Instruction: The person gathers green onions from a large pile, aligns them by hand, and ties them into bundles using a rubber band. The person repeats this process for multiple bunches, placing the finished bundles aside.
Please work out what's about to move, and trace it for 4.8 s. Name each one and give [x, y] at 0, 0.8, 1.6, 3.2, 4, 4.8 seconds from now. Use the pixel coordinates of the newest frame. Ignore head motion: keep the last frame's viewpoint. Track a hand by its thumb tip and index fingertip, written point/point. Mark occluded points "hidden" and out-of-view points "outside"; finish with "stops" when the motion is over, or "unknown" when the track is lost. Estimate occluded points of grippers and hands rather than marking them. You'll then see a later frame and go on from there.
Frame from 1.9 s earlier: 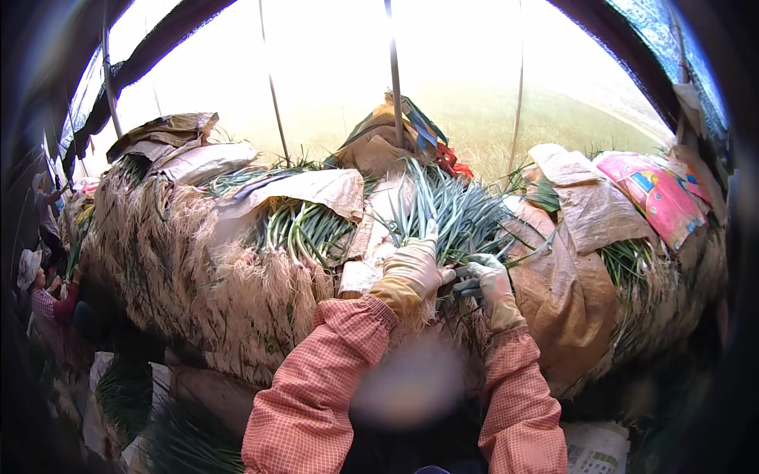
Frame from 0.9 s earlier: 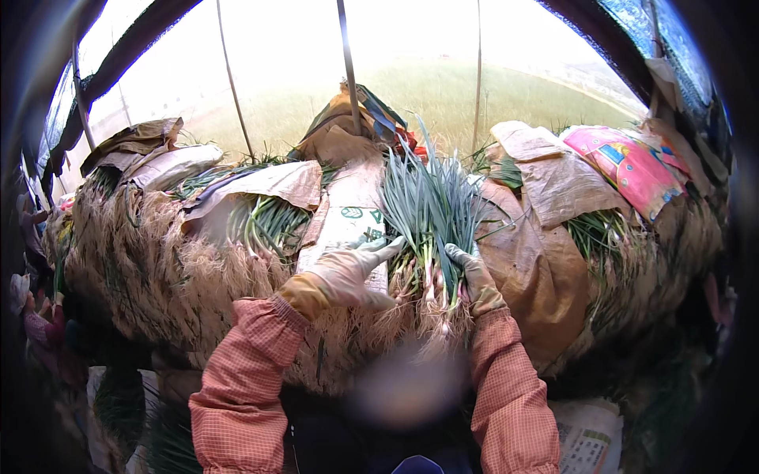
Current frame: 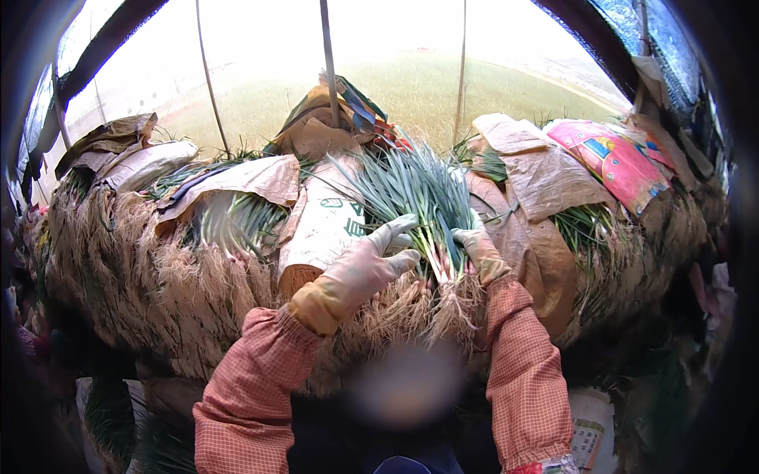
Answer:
large bunch of green onions: [429, 225] [445, 219] [440, 224] [448, 222] [529, 167] [526, 194]
white sack with green lettering: [326, 225] [326, 225] [302, 225] [331, 223] [331, 223] [324, 221]
left hand: [417, 260]/[414, 226] [424, 236]/[423, 234] [324, 245]/[324, 236] [395, 235]/[359, 240] [528, 202]/[506, 197] [376, 265]/[357, 239]
right hand: [450, 228]/[455, 209] [467, 226]/[470, 211] [380, 297]/[381, 271] [477, 216]/[483, 211] [548, 197]/[545, 183] [509, 244]/[502, 218]

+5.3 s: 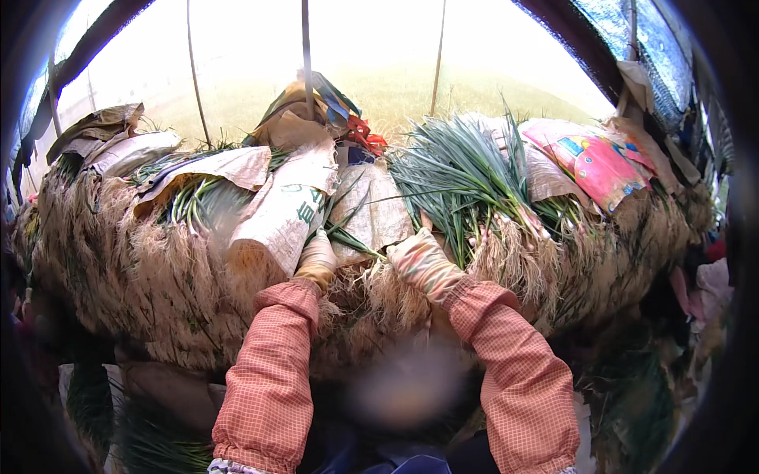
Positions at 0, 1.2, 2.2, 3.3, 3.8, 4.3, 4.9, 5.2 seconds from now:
small bunch of green onions: [346, 235] [419, 310] [383, 292] [401, 301] [409, 310] [429, 291] [466, 308] [393, 277]
left hand: [326, 232]/[317, 231] [424, 343]/[423, 314] [407, 325]/[414, 310] [416, 348]/[413, 331] [417, 355]/[422, 337] [436, 339]/[439, 329] [465, 328]/[480, 328] [401, 278]/[416, 278]
right hand: [399, 257]/[400, 247] [431, 332]/[432, 331] [446, 333]/[447, 325] [409, 319]/[410, 317] [418, 307]/[413, 310] [429, 304]/[428, 297] [500, 306]/[489, 302] [569, 276]/[564, 267]

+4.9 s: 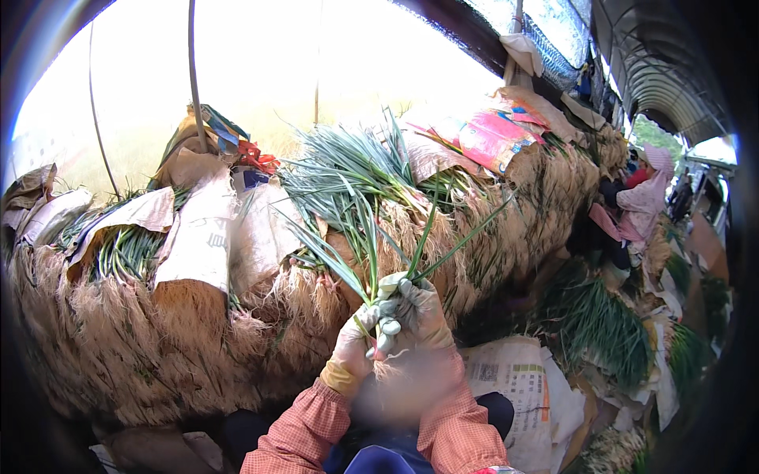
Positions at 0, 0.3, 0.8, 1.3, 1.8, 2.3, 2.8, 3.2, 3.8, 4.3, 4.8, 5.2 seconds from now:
small bunch of green onions: [371, 290] [296, 280] [295, 284] [312, 296] [328, 285] [312, 260] [281, 223] [279, 250] [319, 284] [288, 259] [295, 255] [298, 264]
left hand: [374, 308]/[389, 304] [302, 279]/[315, 276] [323, 290]/[332, 274] [336, 302]/[347, 283] [368, 296]/[372, 283] [339, 272]/[336, 257] [306, 231]/[314, 216] [308, 254]/[312, 244] [349, 296]/[348, 286] [317, 265]/[320, 245] [325, 259]/[340, 248] [336, 279]/[332, 268]
right hand: [402, 280]/[389, 279] [460, 235]/[453, 228] [473, 237]/[452, 240] [469, 271]/[440, 274] [410, 306]/[414, 293] [448, 326]/[443, 326] [429, 207]/[435, 206] [413, 240]/[404, 241] [373, 272]/[359, 269] [420, 195]/[430, 180] [384, 232]/[382, 229] [346, 289]/[350, 276]

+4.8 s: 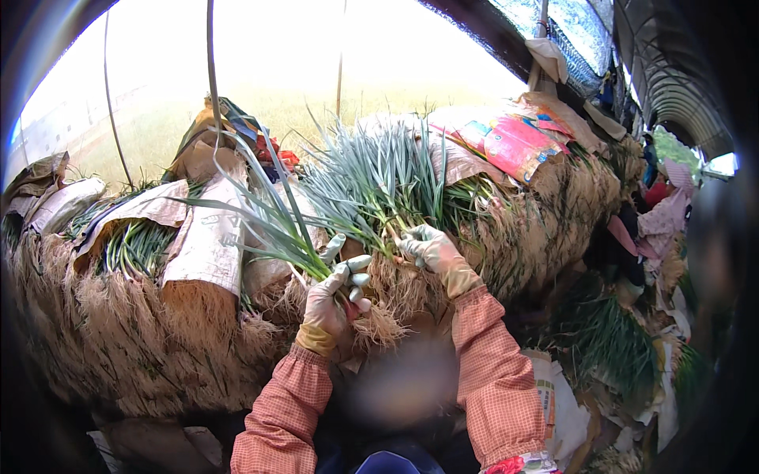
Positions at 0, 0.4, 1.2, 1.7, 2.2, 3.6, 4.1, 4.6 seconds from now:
small bunch of green onions: [311, 261] [313, 269] [321, 302] [304, 296] [322, 263] [295, 293] [315, 306] [302, 306]
left hand: [342, 266]/[358, 255] [352, 286]/[349, 275] [349, 313]/[357, 306] [330, 302]/[337, 296] [352, 271]/[359, 257] [333, 299]/[345, 295] [349, 317]/[351, 307] [334, 322]/[332, 312]
right hand: [403, 240]/[402, 236] [362, 298]/[366, 284] [375, 286]/[365, 285] [386, 356]/[383, 342] [396, 246]/[407, 246] [446, 254]/[432, 243] [379, 332]/[374, 323] [391, 278]/[391, 277]

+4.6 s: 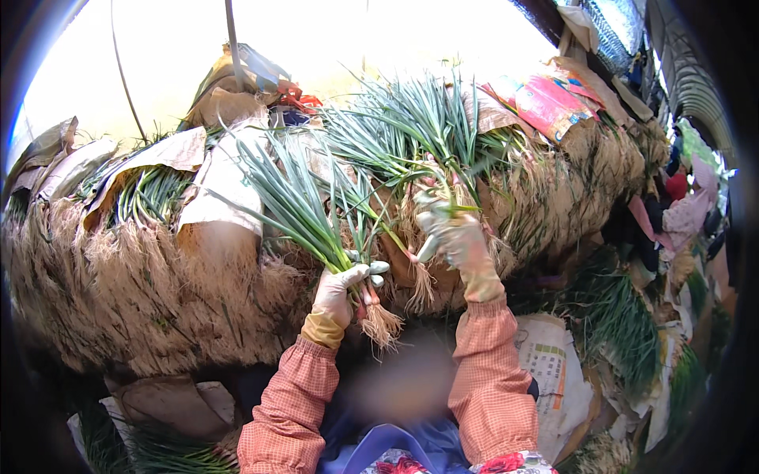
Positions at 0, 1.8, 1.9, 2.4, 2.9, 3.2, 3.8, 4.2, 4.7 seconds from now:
small bunch of green onions: [330, 249] [296, 253] [289, 261] [279, 223] [325, 234] [319, 235] [337, 231] [336, 252] [333, 256]
left hand: [364, 266]/[361, 256] [317, 264]/[331, 266] [301, 264]/[319, 267] [305, 238]/[314, 216] [343, 239]/[360, 232] [339, 239]/[351, 234] [366, 238]/[374, 234] [355, 274]/[370, 269] [363, 271]/[365, 268]
right hand: [426, 222]/[425, 221] [386, 303]/[388, 304] [373, 311]/[379, 305] [353, 201]/[351, 190] [347, 271]/[341, 262] [351, 238]/[351, 233] [378, 261]/[386, 254] [374, 231]/[368, 234] [424, 214]/[406, 207]

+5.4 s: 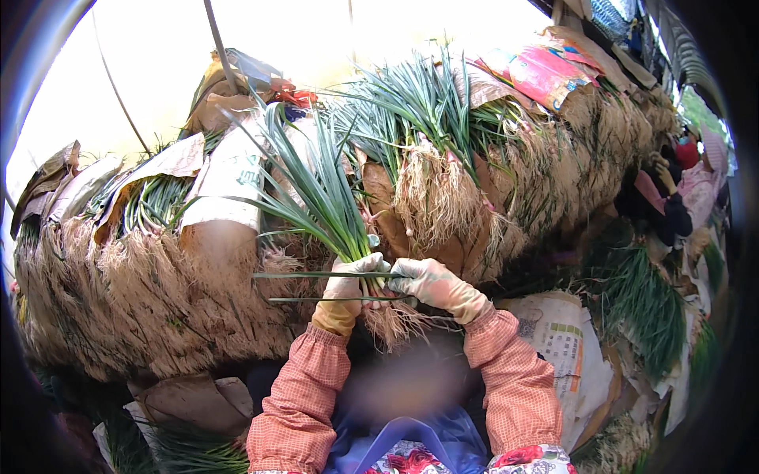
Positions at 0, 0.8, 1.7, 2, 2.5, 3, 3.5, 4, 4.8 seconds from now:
small bunch of green onions: [350, 243] [300, 222] [294, 148] [338, 179] [358, 211] [359, 219] [350, 214] [371, 222] [340, 210]
left hand: [373, 252]/[379, 252] [314, 236]/[328, 223] [310, 144]/[329, 143] [364, 187]/[371, 181] [392, 227]/[395, 221] [384, 244]/[391, 236] [377, 223]/[381, 208] [393, 242]/[408, 239] [370, 226]/[376, 212]
right hand: [390, 283]/[389, 279] [320, 235]/[310, 237] [449, 170]/[466, 174] [463, 152]/[455, 157] [413, 200]/[417, 184] [377, 213]/[377, 216] [415, 200]/[403, 204] [398, 215]/[392, 228] [456, 200]/[462, 198]

